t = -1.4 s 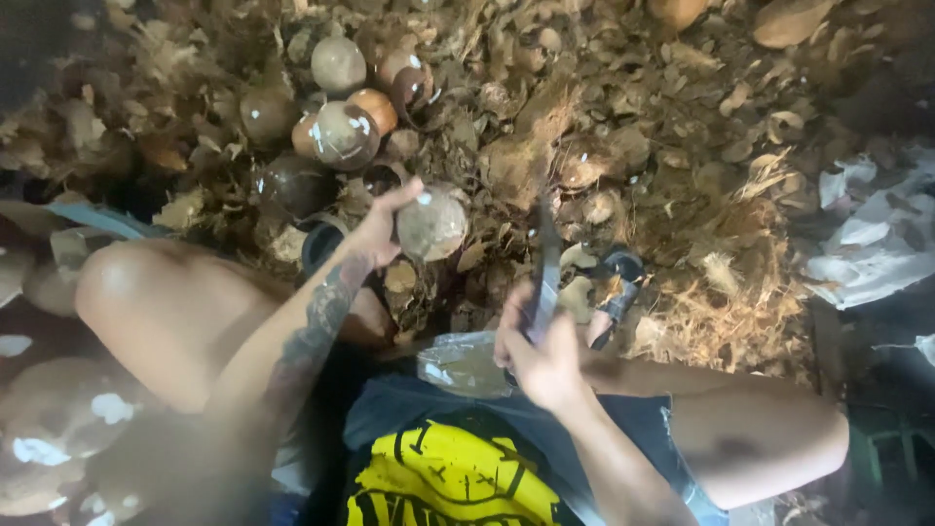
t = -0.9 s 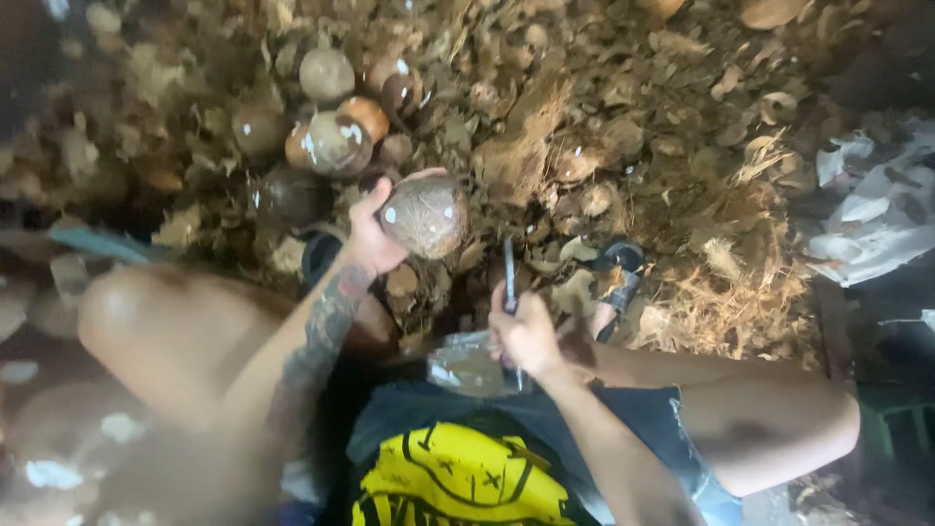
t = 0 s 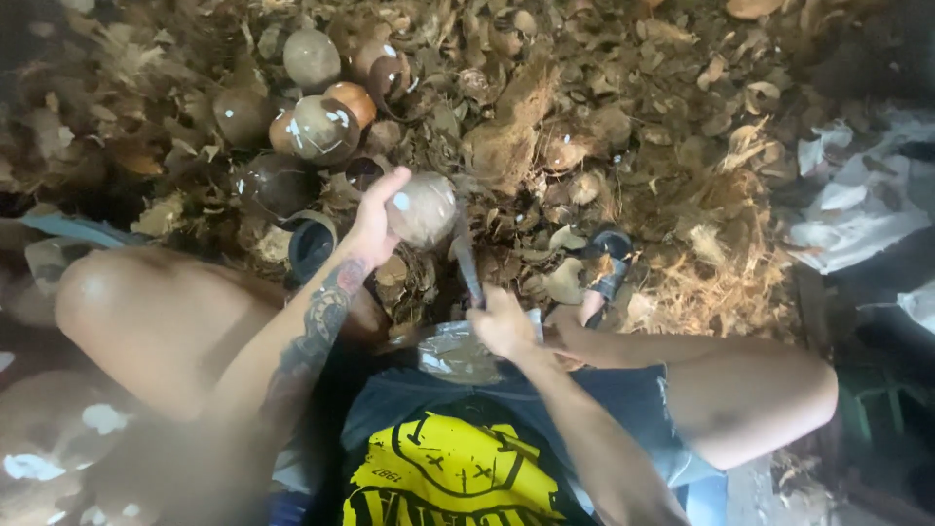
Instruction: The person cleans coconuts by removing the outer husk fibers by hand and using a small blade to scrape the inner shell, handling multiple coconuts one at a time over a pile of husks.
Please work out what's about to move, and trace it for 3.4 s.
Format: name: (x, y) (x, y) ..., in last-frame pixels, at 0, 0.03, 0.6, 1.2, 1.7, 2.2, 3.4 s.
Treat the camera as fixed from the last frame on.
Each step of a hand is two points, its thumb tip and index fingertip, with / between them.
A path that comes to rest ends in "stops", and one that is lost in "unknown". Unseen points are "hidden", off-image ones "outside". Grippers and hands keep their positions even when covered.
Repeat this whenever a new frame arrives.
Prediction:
dark curved machete knife: (467, 263) (481, 275) (478, 273) (484, 290) (628, 401) (457, 267) (456, 264)
left hand: (411, 173)/(417, 179) (415, 175)/(419, 179) (417, 201)/(418, 182) (396, 196)/(423, 173) (411, 194)/(430, 189) (411, 175)/(422, 181) (402, 152)/(419, 170)
right hand: (476, 321)/(476, 315) (478, 323)/(476, 330) (468, 305)/(471, 332) (480, 313)/(476, 336) (588, 379)/(573, 387) (477, 327)/(480, 326) (488, 315)/(488, 300)

